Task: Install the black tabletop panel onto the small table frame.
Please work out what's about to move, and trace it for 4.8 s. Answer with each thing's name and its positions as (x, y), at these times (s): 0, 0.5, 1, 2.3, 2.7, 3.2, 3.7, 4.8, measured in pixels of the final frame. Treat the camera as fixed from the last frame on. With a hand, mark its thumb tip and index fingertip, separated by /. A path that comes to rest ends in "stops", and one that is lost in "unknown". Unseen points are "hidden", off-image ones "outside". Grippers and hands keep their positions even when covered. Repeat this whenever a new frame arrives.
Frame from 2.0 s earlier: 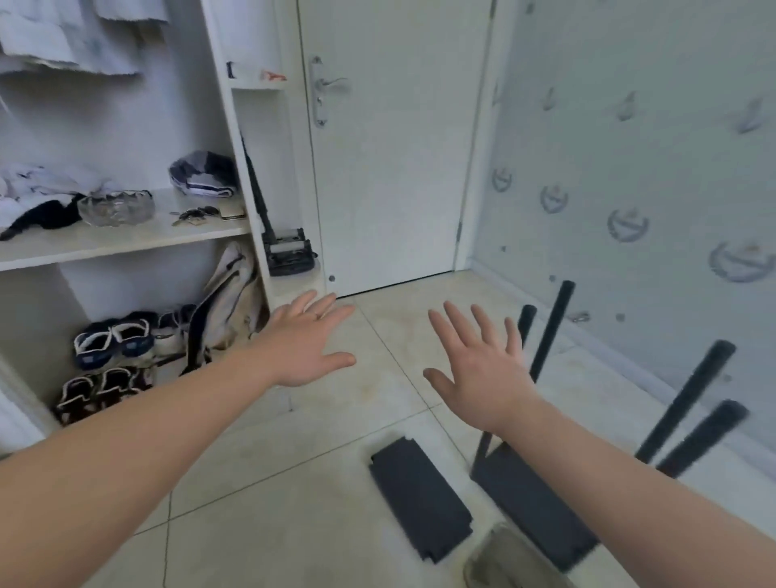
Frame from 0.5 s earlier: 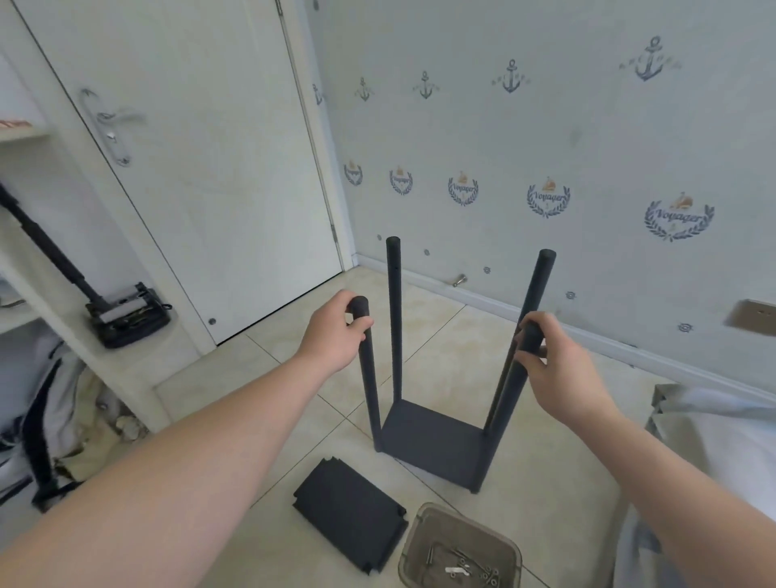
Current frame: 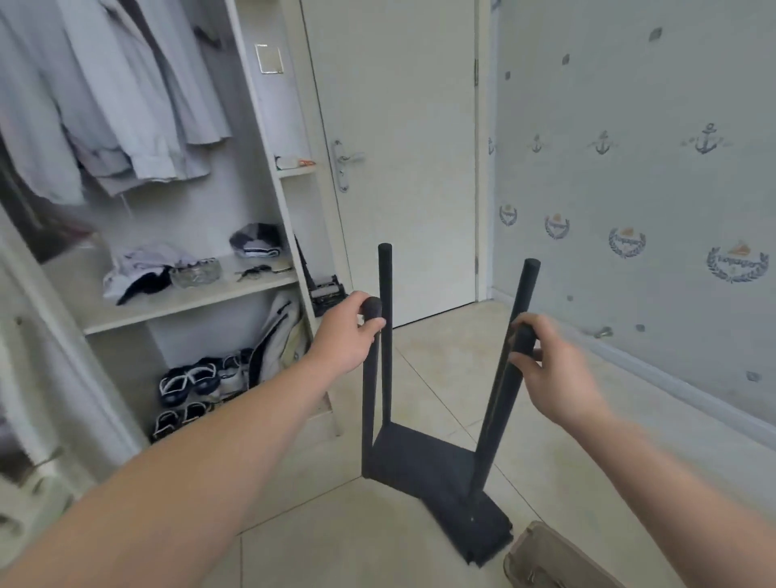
black four-legged table frame: (430, 412) (223, 562) (221, 524) (257, 513) (263, 520) stops
black notched tabletop panel: (467, 519) (467, 519) (467, 519) (467, 519) (467, 519) (467, 519) (456, 507) (463, 412)
left hand: (380, 316)/(378, 308) (187, 450)/(181, 445) (176, 479)/(171, 464) (196, 496)/(190, 494) (283, 535)/(278, 556) (407, 543)/(401, 538) (455, 531)/(451, 535) (422, 458)/(421, 437)
right hand: (517, 356)/(511, 332) (330, 431)/(306, 412) (313, 438)/(294, 415) (325, 456)/(331, 444) (369, 484)/(374, 453) (445, 493)/(448, 466) (472, 508)/(477, 484) (496, 428)/(492, 427)

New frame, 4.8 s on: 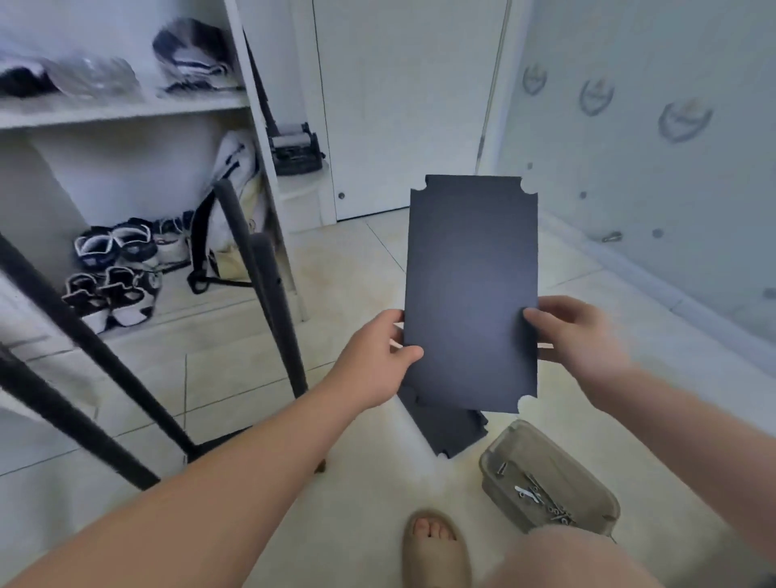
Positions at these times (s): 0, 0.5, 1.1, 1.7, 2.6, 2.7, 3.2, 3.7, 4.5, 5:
black notched tabletop panel: (472, 293) (272, 260) (121, 192) (81, 184) (130, 223) (135, 227) (129, 235) (90, 239) (53, 263) (103, 258)
left hand: (415, 344)/(416, 317) (102, 338)/(93, 295) (57, 302)/(93, 303) (26, 229)/(48, 246) (77, 255)/(87, 274) (79, 262)/(92, 277) (70, 270)/(89, 288) (29, 278)/(50, 296) outside/(13, 327) (40, 299)/(57, 316)
right hand: (527, 312)/(520, 311) (327, 300)/(330, 297) (149, 252)/(156, 265) (142, 213)/(137, 232) (174, 243)/(171, 269) (176, 246)/(174, 270) (163, 249)/(167, 275) (132, 254)/(135, 278) (93, 289)/(94, 312) (144, 285)/(145, 307)

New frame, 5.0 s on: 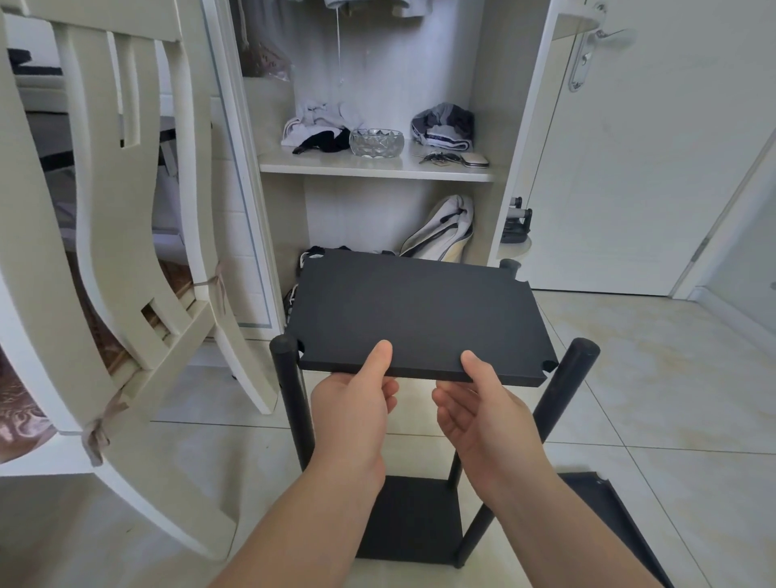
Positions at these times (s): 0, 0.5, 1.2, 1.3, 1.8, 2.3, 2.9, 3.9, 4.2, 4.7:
black notched tabletop panel: (420, 314) (431, 319) (429, 334) (425, 335) (412, 336) (406, 341) (405, 339) (400, 409) (398, 418) (395, 421)
left hand: (381, 341)/(384, 358) (397, 339)/(401, 363) (388, 348)/(386, 365) (385, 347)/(380, 363) (368, 345)/(367, 360) (369, 357)/(368, 370) (378, 361)/(374, 369) (370, 433)/(365, 449) (368, 443)/(362, 458) (334, 428)/(283, 435)
right hand: (459, 353)/(443, 370) (470, 357)/(459, 375) (464, 360)/(452, 377) (459, 359)/(447, 376) (442, 360)/(432, 375) (436, 363)/(427, 377) (436, 361)/(427, 372) (420, 434)/(416, 444) (417, 447)/(413, 458) (416, 448)/(411, 462)

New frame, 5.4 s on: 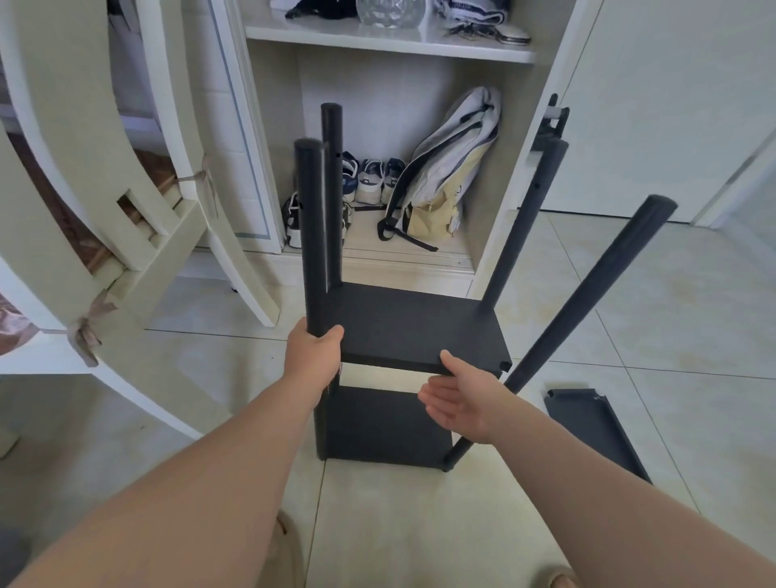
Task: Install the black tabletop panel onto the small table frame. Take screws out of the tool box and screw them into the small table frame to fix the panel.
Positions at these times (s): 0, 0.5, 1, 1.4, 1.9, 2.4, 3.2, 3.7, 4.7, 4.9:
black four-legged table frame: (406, 352) (420, 340) (431, 375) (433, 393) (421, 399) (422, 398) (424, 403) (424, 408) (431, 394) (407, 401)
black notched tabletop panel: (412, 327) (436, 328) (475, 393) (476, 412) (466, 410) (468, 408) (474, 412) (473, 416) (475, 402) (455, 399)
left hand: (334, 325)/(326, 317) (382, 294)/(373, 274) (462, 357)/(453, 314) (474, 383)/(470, 336) (473, 401)/(451, 387) (477, 402)/(469, 406) (482, 413)/(473, 411) (479, 420)/(472, 417) (480, 391)/(476, 394) (457, 408)/(449, 408)
right hand: (436, 355)/(426, 385) (534, 337)/(526, 320) (577, 405)/(574, 343) (554, 405)/(548, 409) (556, 440)/(544, 432) (562, 439)/(550, 438) (560, 453)/(551, 438) (558, 463)/(546, 445) (556, 419)/(547, 423) (541, 430)/(526, 432)

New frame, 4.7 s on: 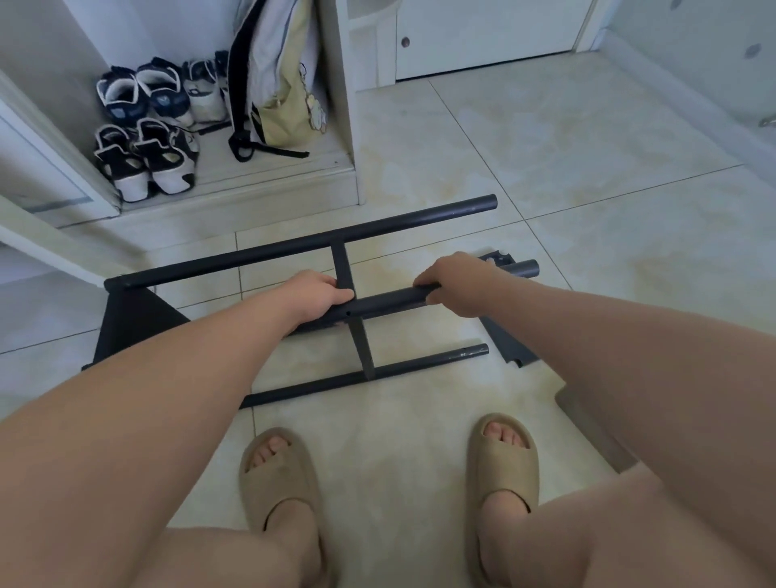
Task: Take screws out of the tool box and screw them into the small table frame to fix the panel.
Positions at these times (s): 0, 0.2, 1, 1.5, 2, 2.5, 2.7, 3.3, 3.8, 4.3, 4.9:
black four-legged table frame: (309, 313) (287, 329) (286, 329) (296, 323) (300, 327) (305, 327) (308, 328) (306, 325) (301, 322) (305, 310) (305, 310)
black notched tabletop panel: (352, 306) (339, 310) (341, 316) (343, 309) (345, 313) (352, 311) (356, 313) (352, 311) (351, 310) (348, 336) (348, 336)
translucent plastic tool box: (594, 429) (594, 429) (594, 429) (594, 429) (594, 429) (594, 429) (594, 429) (594, 429) (594, 429) (594, 429) (643, 409)
left hand: (352, 293)/(352, 297) (336, 318)/(333, 320) (328, 304)/(324, 312) (332, 304)/(333, 307) (338, 319)/(337, 321) (346, 316)/(344, 319) (347, 319)/(344, 318) (345, 314)/(342, 322) (339, 291)/(326, 285) (508, 377)/(513, 357) (575, 395)/(583, 380)
right hand: (432, 293)/(427, 301) (422, 309)/(412, 316) (415, 293)/(400, 295) (416, 300)/(399, 294) (423, 321)/(409, 310) (430, 318)/(416, 306) (430, 321)/(417, 311) (428, 311)/(413, 308) (431, 311)/(424, 298) (593, 377)/(579, 358) (613, 421)/(604, 407)

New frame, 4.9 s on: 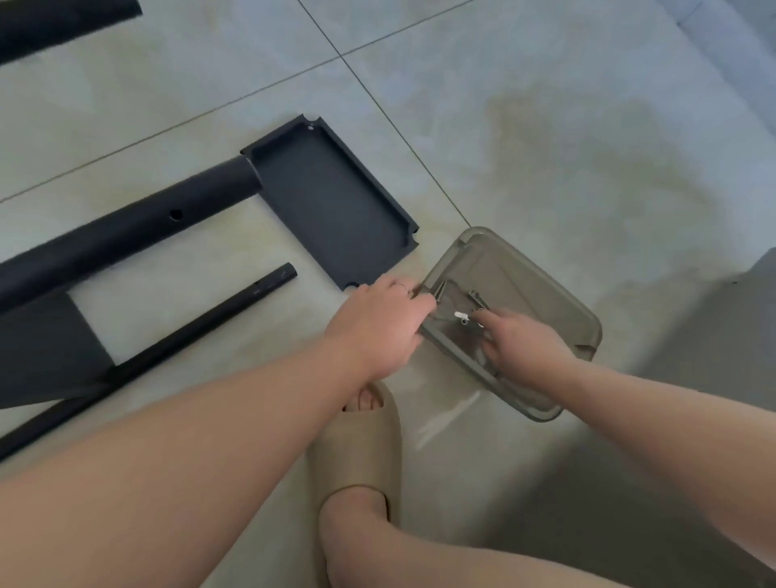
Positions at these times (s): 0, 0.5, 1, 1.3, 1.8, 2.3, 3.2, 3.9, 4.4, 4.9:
black notched tabletop panel: (46, 349) (46, 349) (46, 349) (46, 349) (46, 349) (16, 276) (43, 270) (44, 267) (35, 266) (27, 267)
translucent plastic tool box: (509, 323) (505, 337) (505, 337) (484, 337) stops
silver screw: hidden hidden hidden (433, 289) hidden outside outside outside hidden hidden
left hand: (423, 327)/(433, 300) (422, 360)/(429, 337) (405, 359)/(436, 320) (314, 371)/(348, 326) outside outside outside outside outside outside
right hand: (478, 335)/(468, 317) (431, 315)/(428, 307) (456, 322)/(449, 315) (440, 296)/(427, 298) unknown

